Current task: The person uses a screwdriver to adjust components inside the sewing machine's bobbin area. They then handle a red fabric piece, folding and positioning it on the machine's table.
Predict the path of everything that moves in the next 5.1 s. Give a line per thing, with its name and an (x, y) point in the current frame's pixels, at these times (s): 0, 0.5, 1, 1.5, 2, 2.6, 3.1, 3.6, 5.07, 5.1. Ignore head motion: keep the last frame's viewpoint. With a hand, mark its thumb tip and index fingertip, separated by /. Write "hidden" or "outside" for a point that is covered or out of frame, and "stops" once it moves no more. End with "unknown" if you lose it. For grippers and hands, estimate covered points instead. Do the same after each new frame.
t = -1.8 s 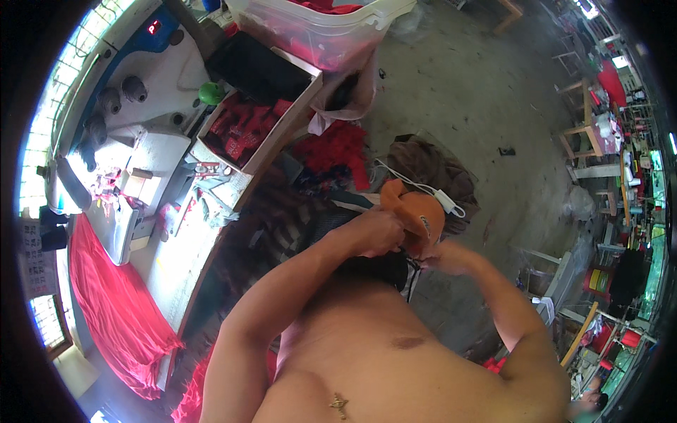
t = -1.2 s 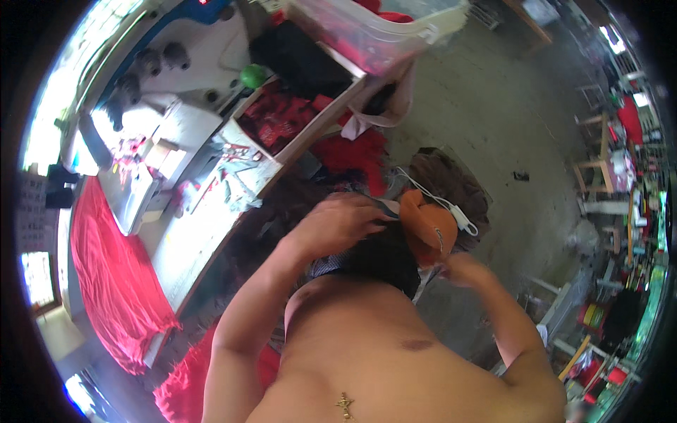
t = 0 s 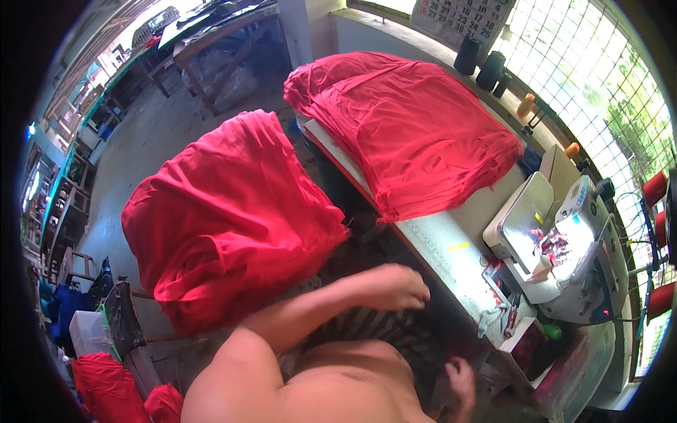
red fabric piece: (407, 132) (407, 132) (445, 147) (458, 121) (449, 225) (454, 244) (459, 239) (457, 244) (449, 238) (449, 237)
left hand: (416, 306)/(423, 298) (442, 126)/(440, 124) (482, 92)/(488, 90) (497, 25)/(509, 21) (515, 236)/(514, 229) (520, 232)/(524, 222) (525, 219)/(541, 214) (525, 218)/(539, 212) (506, 225)/(518, 219) (507, 225)/(519, 220)
right hand: (445, 364)/(449, 359) (437, 170)/(446, 170) (444, 226)/(453, 219) (441, 231)/(459, 206) (487, 307)/(497, 299) (504, 281)/(501, 270) (514, 277)/(509, 270) (512, 278)/(507, 268) (493, 281)/(488, 278) (493, 281)/(488, 277)

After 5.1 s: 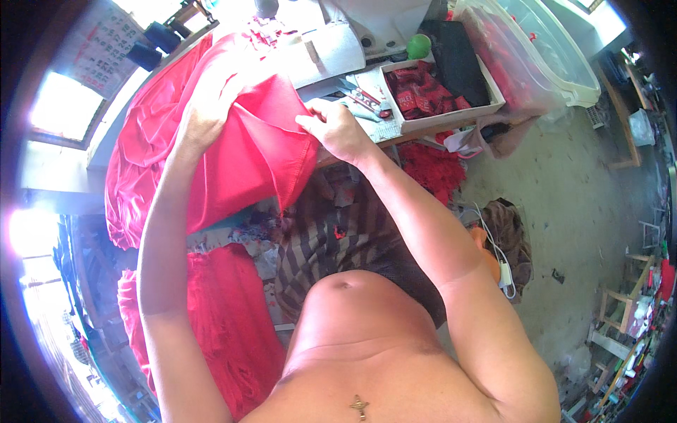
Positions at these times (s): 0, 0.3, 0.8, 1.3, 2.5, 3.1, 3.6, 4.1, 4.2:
left hand: (236, 88)/(241, 69) (235, 90)/(238, 71) (259, 83)/(263, 62) (257, 82)/(261, 58) (245, 69)/(249, 51) (240, 64)/(244, 50) (248, 68)/(252, 52) (256, 75)/(264, 56) (256, 78)/(262, 58)
right hand: (299, 119)/(297, 122) (302, 120)/(298, 121) (299, 110)/(301, 108) (310, 113)/(307, 111) (360, 106)/(355, 103) (359, 129)/(353, 127) (356, 135)/(350, 133) (365, 134)/(360, 135) (365, 134)/(360, 135)

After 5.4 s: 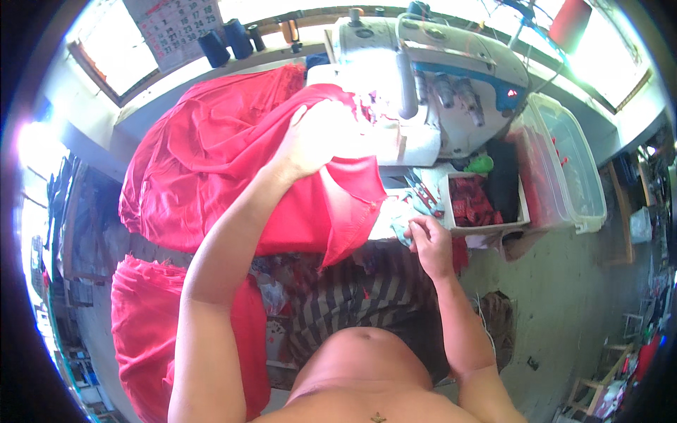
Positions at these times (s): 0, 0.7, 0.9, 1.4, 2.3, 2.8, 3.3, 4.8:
red fabric piece: (305, 201) (305, 201) (299, 203) (302, 197) (311, 198) (299, 196) (273, 171) hidden
left hand: (338, 142)/(347, 125) (338, 139)/(345, 123) (327, 130)/(334, 116) (326, 121)/(332, 110) (318, 133)/(330, 121) (322, 126)/(331, 114) (342, 151)/(349, 125) unknown
right hand: (412, 225)/(408, 222) (437, 256)/(436, 252) (500, 299)/(500, 295) (441, 384)/(437, 385) (426, 392)/(420, 393) (417, 419)/(415, 421) (461, 279)/(458, 270) (364, 182)/(362, 188)

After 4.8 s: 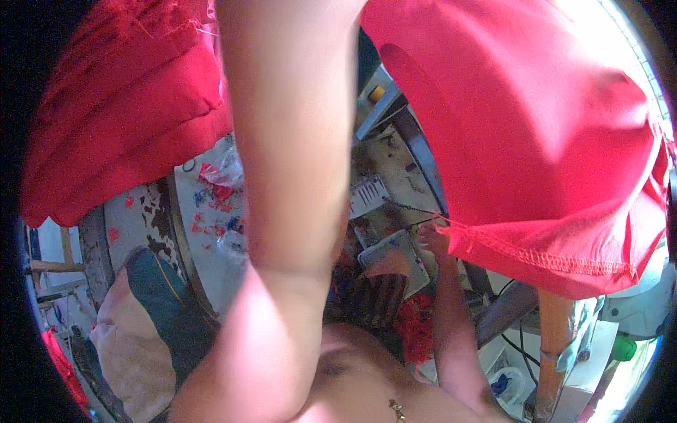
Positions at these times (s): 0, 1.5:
right hand: (432, 231)/(422, 231) (409, 226)/(409, 225)

